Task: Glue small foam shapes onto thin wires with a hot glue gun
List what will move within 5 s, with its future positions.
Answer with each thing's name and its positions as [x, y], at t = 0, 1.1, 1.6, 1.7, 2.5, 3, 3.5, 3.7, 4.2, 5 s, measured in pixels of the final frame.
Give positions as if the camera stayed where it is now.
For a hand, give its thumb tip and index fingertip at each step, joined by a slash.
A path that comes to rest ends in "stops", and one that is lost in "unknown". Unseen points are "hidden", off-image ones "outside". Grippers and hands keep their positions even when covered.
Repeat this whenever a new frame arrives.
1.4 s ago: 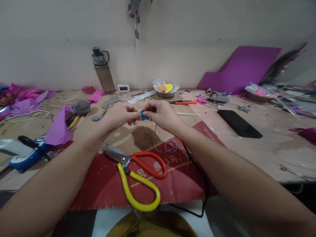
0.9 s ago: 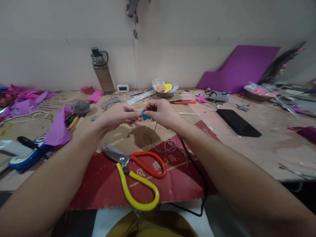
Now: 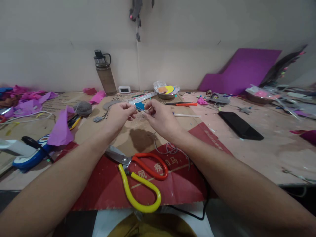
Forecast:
blue foam star on thin wire: [140, 106] [127, 93] [128, 96] [128, 97] [132, 98] stops
blue hot glue gun: hidden [162, 116] [170, 98] [167, 95] [158, 101] stops
left hand: [137, 109]/[136, 112] [127, 97]/[124, 100] [127, 100]/[125, 103] [127, 102]/[125, 105] [131, 103]/[130, 105] [133, 102]/[131, 105] stops
right hand: [144, 114]/[144, 110] [164, 123]/[166, 123] [165, 110]/[167, 102] [162, 108]/[165, 100] [155, 114]/[154, 98] [156, 114]/[154, 103] [156, 114]/[155, 103] [156, 114]/[155, 102] [156, 114]/[155, 99] [156, 114]/[155, 98]

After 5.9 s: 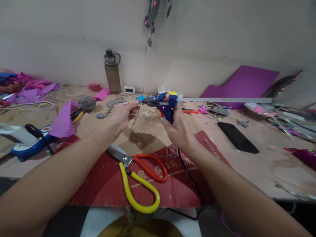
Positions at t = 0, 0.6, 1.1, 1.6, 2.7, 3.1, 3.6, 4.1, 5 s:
blue foam star on thin wire: [141, 98] [141, 98] [141, 98] [138, 97] [149, 103] [151, 106] [147, 104] stops
blue hot glue gun: [166, 104] [166, 104] [167, 104] hidden hidden hidden [178, 116] stops
left hand: [141, 102]/[138, 105] [141, 102]/[138, 105] [141, 101]/[137, 105] [137, 101]/[134, 104] [148, 106]/[144, 112] [152, 111]/[149, 115] [147, 110]/[143, 113] [144, 107]/[140, 111] [147, 108]/[143, 111]

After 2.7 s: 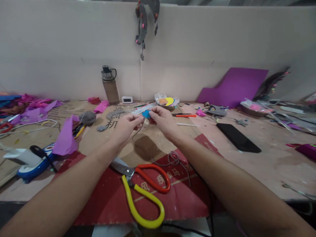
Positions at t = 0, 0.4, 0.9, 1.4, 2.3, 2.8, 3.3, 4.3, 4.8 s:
blue foam star on thin wire: [146, 114] [149, 117] [144, 115] [142, 113] [143, 114] [145, 113] [147, 114] [143, 122] [142, 119]
left hand: [145, 117]/[143, 123] [150, 122]/[147, 125] [145, 121]/[142, 124] [142, 118]/[139, 123] [145, 119]/[141, 122] [147, 119]/[145, 120] [148, 121]/[148, 123] [145, 127]/[144, 130] [144, 124]/[142, 126]
right hand: [148, 112]/[148, 114] [151, 114]/[151, 117] [147, 114]/[150, 112] [147, 121]/[148, 120] [148, 117]/[149, 121] [148, 117]/[149, 117] [150, 117]/[152, 120] [146, 125]/[148, 127] [146, 122]/[147, 123]

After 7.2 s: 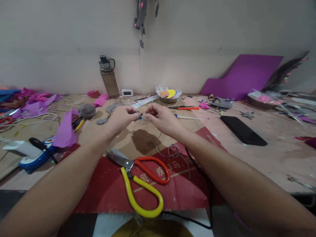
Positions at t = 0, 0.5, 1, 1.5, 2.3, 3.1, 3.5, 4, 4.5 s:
blue foam star on thin wire: [140, 117] [135, 108] [131, 105] [130, 107] [131, 108] [131, 108] [129, 107] [130, 107] [135, 109]
blue hot glue gun: [175, 116] [175, 116] [167, 117] [167, 101] [159, 101] [157, 103] [163, 100] [167, 109] [168, 113]
left hand: [141, 115]/[139, 118] [137, 104]/[135, 106] [133, 101]/[130, 105] [132, 104]/[130, 107] [132, 105]/[130, 106] [134, 104]/[131, 107] [132, 104]/[129, 105] [133, 103]/[129, 106] [137, 106]/[133, 110]
right hand: [146, 115]/[146, 116] [146, 119]/[147, 127] [169, 122]/[172, 124] [166, 114]/[166, 107] [154, 114]/[154, 109] [154, 115]/[152, 105] [158, 110]/[159, 108] [166, 110]/[164, 113] [165, 113]/[166, 119]

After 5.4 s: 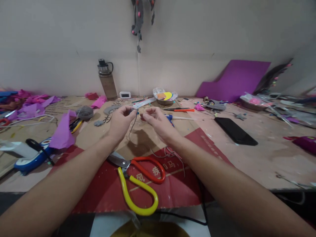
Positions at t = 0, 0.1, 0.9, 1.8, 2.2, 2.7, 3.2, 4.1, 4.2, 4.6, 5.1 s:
blue foam star on thin wire: [137, 112] [138, 113] [141, 113] [145, 119] [145, 120] [144, 119] [144, 117] [145, 117] [145, 118] [147, 118] [148, 118]
left hand: [137, 111]/[136, 112] [138, 112]/[137, 112] [142, 112]/[140, 112] [146, 114]/[144, 117] [145, 118]/[145, 117] [142, 116]/[142, 118] [145, 114]/[142, 116] [147, 114]/[143, 116] [147, 114]/[144, 116] [148, 115]/[146, 117] [151, 116]/[149, 118]
right hand: [144, 114]/[148, 111] [140, 116]/[145, 111] [143, 113]/[146, 116] [147, 113]/[148, 115] [147, 117]/[147, 118] [147, 117]/[149, 114] [147, 115]/[151, 118] [147, 117]/[148, 119] [147, 115]/[150, 118] [148, 115]/[153, 115] [149, 115]/[152, 117]

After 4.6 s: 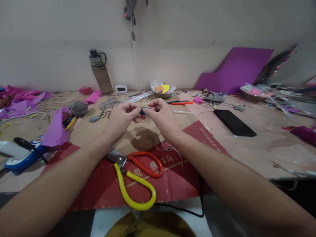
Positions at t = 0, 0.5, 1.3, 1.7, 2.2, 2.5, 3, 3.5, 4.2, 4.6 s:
blue foam star on thin wire: [142, 112] [144, 112] [132, 104] [129, 102] [129, 100] [121, 97] [123, 96] stops
blue hot glue gun: [169, 111] [169, 111] [169, 111] [154, 111] [162, 108] [160, 91] [150, 95] stops
left hand: [143, 108]/[142, 111] [146, 110]/[145, 112] [131, 102]/[129, 103] [127, 100]/[126, 102] [126, 98]/[126, 100] [119, 96]/[118, 98] [122, 95]/[121, 99] stops
right hand: [144, 108]/[149, 109] [145, 109]/[148, 111] [140, 119]/[138, 123] [153, 108]/[154, 116] [162, 115]/[162, 116] [156, 105]/[156, 98] [148, 110]/[145, 103] [148, 113]/[145, 107] stops

